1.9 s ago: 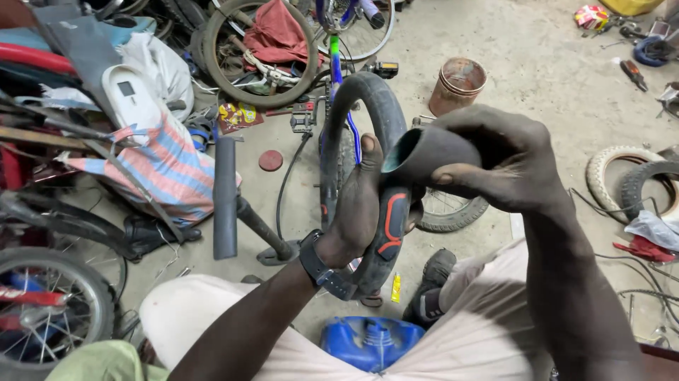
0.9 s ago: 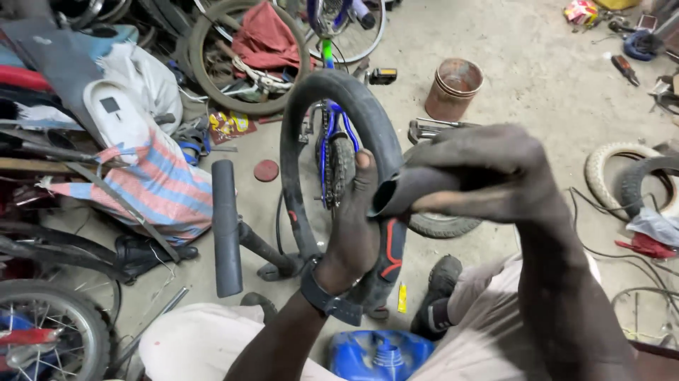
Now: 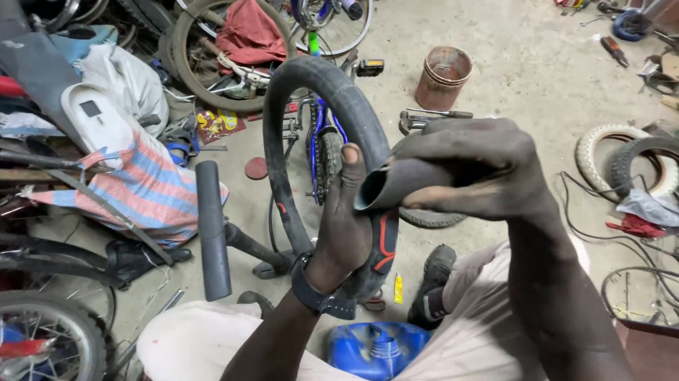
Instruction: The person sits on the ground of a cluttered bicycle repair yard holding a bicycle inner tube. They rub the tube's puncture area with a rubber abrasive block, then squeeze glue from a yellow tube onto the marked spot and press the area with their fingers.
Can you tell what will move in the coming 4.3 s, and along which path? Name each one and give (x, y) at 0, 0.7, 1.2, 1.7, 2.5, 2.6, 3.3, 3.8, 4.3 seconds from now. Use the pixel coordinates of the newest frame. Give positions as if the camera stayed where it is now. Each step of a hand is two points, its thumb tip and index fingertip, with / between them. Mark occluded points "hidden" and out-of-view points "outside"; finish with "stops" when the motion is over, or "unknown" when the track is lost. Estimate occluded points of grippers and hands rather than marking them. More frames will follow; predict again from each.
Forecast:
black patched bicycle inner tube: (371, 146) (382, 146) (380, 157) (380, 150) (391, 147) (380, 145) (384, 148) (393, 146) (386, 143)
dark rolled abrasive piece: (401, 183) (391, 202) (404, 191) (419, 169) (398, 202) (416, 168) (415, 175) (402, 204) (391, 196)
left hand: (348, 153)/(403, 165) (358, 159)/(402, 163) (360, 163)/(408, 176) (364, 166)/(415, 172) (365, 163)/(411, 167) (364, 162)/(410, 161) (364, 164)/(410, 166) (374, 166)/(407, 173) (375, 164)/(402, 165)
right hand: (415, 211)/(409, 157) (415, 203)/(403, 158) (431, 195)/(425, 155) (427, 206)/(419, 162) (427, 205)/(417, 158) (428, 204)/(421, 156) (428, 207)/(419, 160) (420, 210)/(411, 165) (416, 204)/(409, 161)

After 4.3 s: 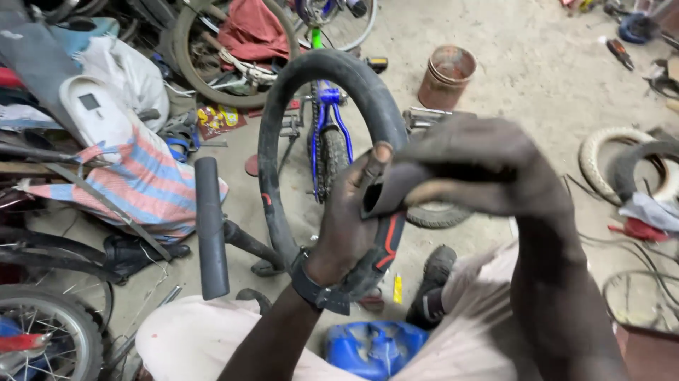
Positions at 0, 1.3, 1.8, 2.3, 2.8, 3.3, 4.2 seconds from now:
black patched bicycle inner tube: (390, 132) (392, 127) (375, 131) (380, 120) (394, 147) (377, 118) (433, 176)
dark rolled abrasive piece: (395, 187) (388, 187) (397, 165) (406, 150) (452, 141) (392, 161) (492, 152)
left hand: (378, 154)/(406, 156) (383, 163)/(400, 151) (373, 180)/(397, 157) (381, 165)/(398, 151) (376, 152)/(405, 170) (367, 143)/(402, 157) (433, 227)/(412, 206)
right hand: (420, 196)/(414, 151) (412, 191)/(403, 143) (410, 196)/(401, 143) (421, 185)/(420, 137) (451, 167)/(456, 108) (421, 180)/(421, 124) (499, 143)/(492, 135)

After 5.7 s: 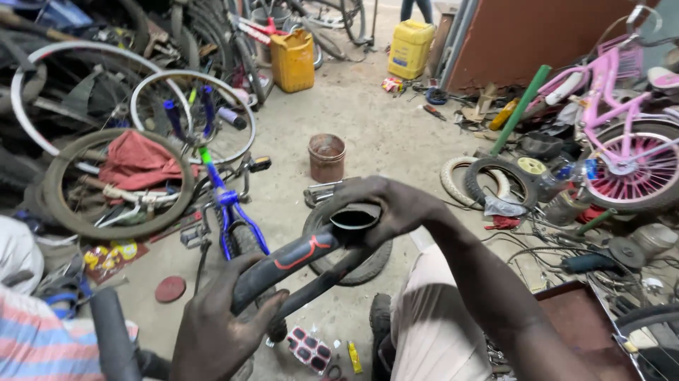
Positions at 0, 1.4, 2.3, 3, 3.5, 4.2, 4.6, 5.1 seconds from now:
black patched bicycle inner tube: (286, 259) (201, 255) (217, 243) (223, 254) (221, 265) (237, 277) (242, 263) (249, 282)
dark rolled abrasive piece: (355, 222) (269, 221) (255, 240) (291, 202) (277, 233) (250, 236) (293, 188) (255, 241)
left hand: (278, 300)/(254, 255) (223, 287)/(206, 273) (246, 288)/(220, 265) (230, 292)/(238, 273) (237, 299)/(225, 262) (251, 305)/(230, 272) (258, 311)/(233, 264) (261, 307)/(233, 272)
right hand: (371, 244)/(328, 220) (251, 253)/(247, 220) (244, 260)/(235, 226) (284, 214)/(289, 189) (271, 242)/(282, 209) (263, 254)/(258, 218) (289, 209)/(299, 176) (259, 256)/(261, 224)

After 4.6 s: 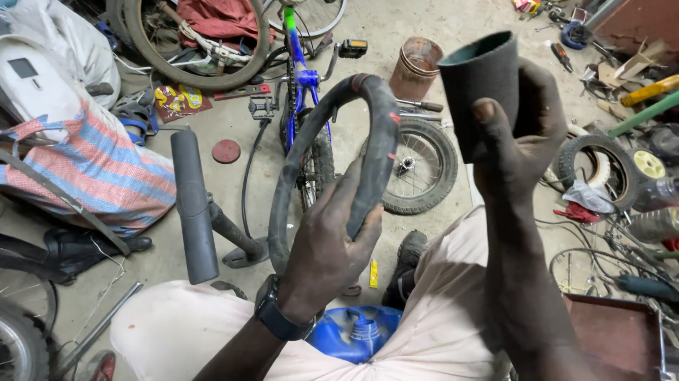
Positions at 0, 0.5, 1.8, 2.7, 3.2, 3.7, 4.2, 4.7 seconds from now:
black patched bicycle inner tube: (378, 159) (373, 183) (393, 174) (335, 158) (365, 130) (363, 126) (371, 114) (347, 146)
dark rolled abrasive piece: (480, 90) (396, 139) (454, 149) (385, 152) (395, 152) (405, 166) (401, 157) (426, 138)
left hand: (377, 217)/(366, 156) (376, 215)/(358, 165) (395, 228)/(381, 182) (351, 208)/(333, 155) (373, 208)/(346, 166) (370, 217)/(348, 171) (378, 211)/(356, 164) (358, 206)/(333, 158)
right hand: (463, 116)/(491, 77) (392, 159)/(413, 122) (436, 173)/(466, 135) (384, 160)/(401, 131) (394, 165)/(419, 130) (404, 176)/(423, 144) (403, 177)/(428, 141) (430, 155)/(434, 133)

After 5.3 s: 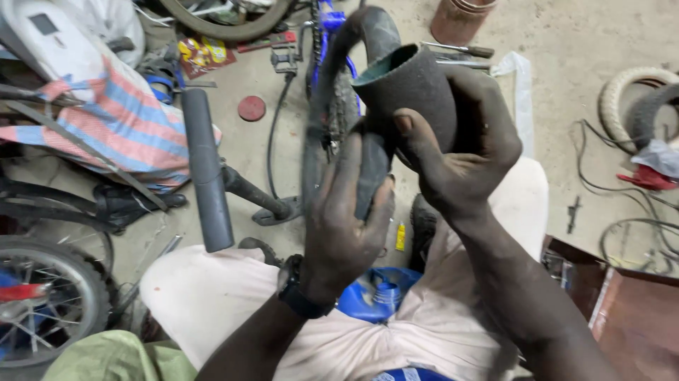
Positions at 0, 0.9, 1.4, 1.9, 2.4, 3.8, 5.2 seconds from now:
black patched bicycle inner tube: (373, 159) (373, 147) (366, 144) (366, 148) (366, 144) (391, 153) (440, 92)
dark rolled abrasive piece: (407, 97) (414, 81) (407, 103) (403, 115) (403, 94) (419, 97) (441, 137)
left hand: (385, 187)/(352, 140) (381, 192)/(354, 131) (377, 181)/(348, 119) (377, 180)/(354, 119) (377, 188)/(361, 125) (383, 182)/(370, 129) (402, 208)/(394, 172)
right hand: (400, 124)/(433, 85) (405, 118)/(442, 96) (407, 116)/(444, 84) (406, 121)/(440, 88) (408, 120)/(436, 94) (403, 107)/(438, 84) (440, 161)/(477, 122)

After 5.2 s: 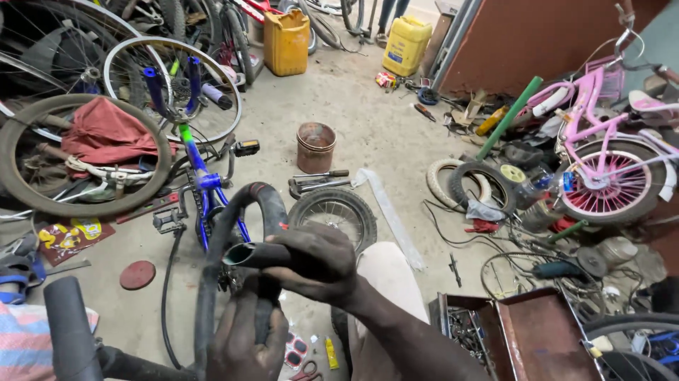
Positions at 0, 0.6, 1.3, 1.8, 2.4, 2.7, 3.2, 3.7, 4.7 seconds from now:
black patched bicycle inner tube: (272, 220) (283, 222) (265, 235) (239, 257) (230, 237) (233, 230) (225, 253) (228, 233) (229, 260)
dark rolled abrasive piece: (263, 256) (274, 261) (292, 259) (315, 233) (259, 255) (260, 258) (281, 240) (256, 258) (287, 256)
left hand: (275, 315)/(257, 289) (282, 320)/(261, 289) (270, 319)/(244, 273) (253, 313)/(219, 266) (247, 301)/(228, 265) (248, 305)/(236, 275) (239, 299)/(211, 264) (249, 298)/(220, 264) (244, 292)/(215, 257)
right hand: (273, 271)/(279, 240) (283, 274)/(290, 247) (290, 273)/(297, 242) (317, 243)/(325, 214) (250, 264)/(267, 233) (251, 262)/(266, 238) (285, 236)/(296, 215) (255, 266)/(273, 234) (281, 254)/(296, 229)

